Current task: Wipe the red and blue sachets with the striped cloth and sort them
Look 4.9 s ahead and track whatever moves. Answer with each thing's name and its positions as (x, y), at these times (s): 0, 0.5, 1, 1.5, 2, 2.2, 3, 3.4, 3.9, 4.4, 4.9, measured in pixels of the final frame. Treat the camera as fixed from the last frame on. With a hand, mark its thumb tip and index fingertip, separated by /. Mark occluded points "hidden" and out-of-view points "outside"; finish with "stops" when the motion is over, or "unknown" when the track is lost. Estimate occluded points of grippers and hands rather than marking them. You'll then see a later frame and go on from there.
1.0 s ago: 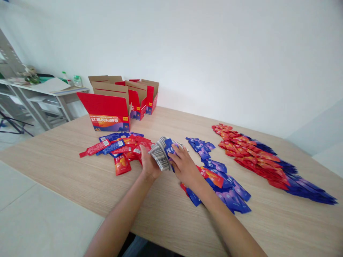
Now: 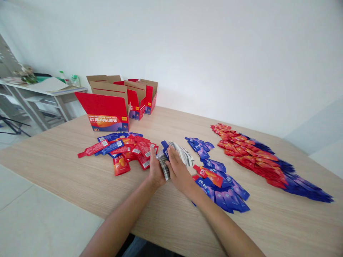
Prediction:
grey striped cloth: (173, 158) (177, 156) (167, 159) (165, 153) (163, 158) (165, 159) (168, 164) (166, 165) (173, 175) (170, 157) (180, 178)
blue sachet: (167, 151) (167, 154) (173, 153) (171, 162) (173, 156) (172, 155) (176, 152) (174, 156) (176, 156) (174, 166) (186, 151)
left hand: (153, 148)/(173, 146) (153, 148)/(174, 147) (155, 148)/(176, 146) (147, 145)/(170, 142) (149, 146)/(170, 144) (151, 146)/(172, 144) (155, 149)/(176, 147) (155, 148)/(177, 147) (160, 152)/(183, 153) (158, 150)/(177, 148) (178, 160)/(188, 159)
right hand: (167, 163)/(168, 147) (165, 165)/(164, 149) (169, 161)/(168, 150) (179, 172)/(168, 161) (176, 155)/(173, 144) (174, 154)/(174, 145) (176, 153)/(178, 146) (176, 159)/(171, 148) (170, 158)/(174, 144) (174, 160)/(174, 147) (183, 149)/(182, 141)

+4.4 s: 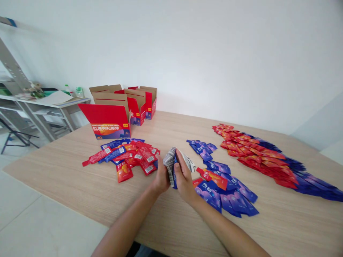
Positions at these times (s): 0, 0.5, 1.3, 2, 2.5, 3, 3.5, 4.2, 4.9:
grey striped cloth: (171, 161) (183, 182) (186, 165) (162, 154) (163, 155) (173, 164) (166, 163) (173, 168) (184, 182)
blue sachet: (175, 170) (186, 154) (170, 163) (146, 146) (129, 152) stops
red sachet: (214, 178) (214, 178) (214, 178) (206, 174) (207, 172) (193, 160) (176, 158) (181, 162) (188, 167)
left hand: (160, 155)/(178, 151) (180, 164)/(190, 162) (162, 153)/(175, 157) (148, 144)/(156, 145) (154, 147)/(158, 144) (157, 150)/(175, 151) (153, 148)/(174, 149) (161, 152)/(181, 155) (195, 179)/(195, 177)
right hand: (176, 163)/(175, 151) (185, 152)/(183, 144) (164, 169)/(164, 153) (202, 176)/(204, 171) (203, 168)/(202, 166) (193, 148)/(190, 141) (174, 161)/(170, 153) (177, 156)/(181, 158) (190, 150)/(190, 146)

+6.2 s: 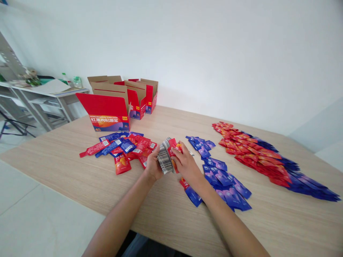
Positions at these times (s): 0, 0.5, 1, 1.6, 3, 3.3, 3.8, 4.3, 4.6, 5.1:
grey striped cloth: (165, 158) (176, 168) (177, 166) (172, 155) (178, 154) (174, 167) (164, 157) (164, 155) (162, 151) (177, 171)
red sachet: (175, 152) (184, 150) (186, 151) (167, 149) (163, 153) (178, 149) (172, 150) (170, 151) (168, 149) (182, 149)
left hand: (159, 146)/(172, 145) (170, 152)/(182, 153) (168, 149)/(181, 151) (156, 146)/(175, 145) (151, 146)/(173, 144) (159, 148)/(184, 150) (146, 144)/(171, 142) (145, 143)/(170, 143) (141, 142)/(166, 140) unknown
right hand: (173, 156)/(168, 149) (183, 148)/(184, 140) (189, 143)/(190, 140) (168, 160)/(166, 145) (166, 166)/(166, 149) (175, 153)/(172, 145) (169, 159)/(166, 150) (160, 185)/(164, 149) (160, 183)/(162, 152) (178, 154)/(177, 140)

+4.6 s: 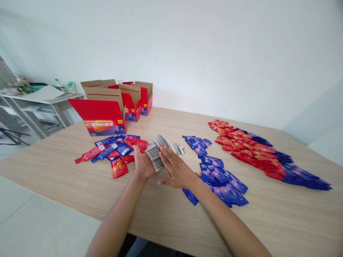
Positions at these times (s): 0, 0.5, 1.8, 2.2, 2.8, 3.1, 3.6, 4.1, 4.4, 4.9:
grey striped cloth: (158, 153) (174, 172) (169, 156) (168, 157) (170, 159) (173, 174) (162, 150) (177, 157) (171, 155) (160, 156)
red sachet: (163, 150) (177, 149) (148, 134) stops
blue sachet: (200, 151) (200, 151) (198, 151) (183, 141) (163, 151) (170, 147) (154, 157) (162, 167) (162, 162) (164, 154)
right hand: (158, 184)/(158, 153) (174, 155)/(173, 141) (198, 151)/(199, 149) (189, 143)/(186, 142) (162, 165)/(164, 147) (169, 157)/(169, 142) (158, 170)/(154, 154) (156, 177)/(155, 154) (160, 169)/(156, 153) (164, 164)/(160, 151)

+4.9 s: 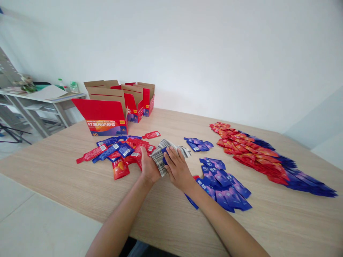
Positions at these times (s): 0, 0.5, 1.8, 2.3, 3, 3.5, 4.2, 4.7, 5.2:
grey striped cloth: (161, 157) (168, 164) (162, 155) (163, 164) (173, 170) (169, 168) (170, 154) (170, 171) (165, 154)
blue sachet: (166, 156) (176, 149) (163, 156) (168, 153) (177, 145) (174, 147) (159, 161) (172, 149) (163, 159)
left hand: (144, 148)/(168, 144) (154, 149)/(176, 148) (144, 148)/(167, 144) (151, 149)/(172, 148) (160, 151)/(182, 151) (154, 149)/(178, 149) (143, 148)/(161, 148) (157, 152)/(178, 150) (143, 148)/(166, 146)
right hand: (166, 166)/(162, 152) (174, 158)/(172, 145) (161, 170)/(164, 151) (172, 159)/(166, 147) (177, 154)/(178, 143) (175, 155)/(172, 145) (156, 178)/(158, 157) (174, 160)/(166, 147) (163, 177)/(159, 159)

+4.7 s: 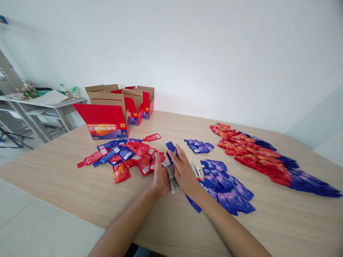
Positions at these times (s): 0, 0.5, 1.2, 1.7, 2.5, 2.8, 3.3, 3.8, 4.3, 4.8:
grey striped cloth: (171, 173) (166, 156) (178, 181) (172, 162) (172, 161) (172, 161) (161, 163) (172, 171) (160, 161) (164, 163)
blue sachet: (172, 152) (164, 162) (176, 153) (159, 148) (146, 152) stops
blue sachet: (215, 166) (215, 166) (215, 166) (215, 166) (211, 162) (214, 155) (168, 156) (178, 147) (168, 153) (171, 162)
left hand: (158, 155)/(179, 153) (144, 151)/(166, 148) (180, 166)/(186, 161) (164, 152)/(164, 152) (156, 149)/(168, 150) (153, 151)/(170, 150) (147, 151)/(170, 148) (157, 152)/(178, 152) (142, 150)/(168, 145) (147, 149)/(171, 146)
right hand: (175, 163)/(167, 150) (164, 180)/(160, 162) (176, 158)/(171, 149) (197, 149)/(196, 143) (212, 162)/(217, 162) (213, 150)/(217, 152) (161, 175)/(165, 166) (177, 156)/(174, 145) (167, 167)/(167, 152) (170, 180)/(169, 151)

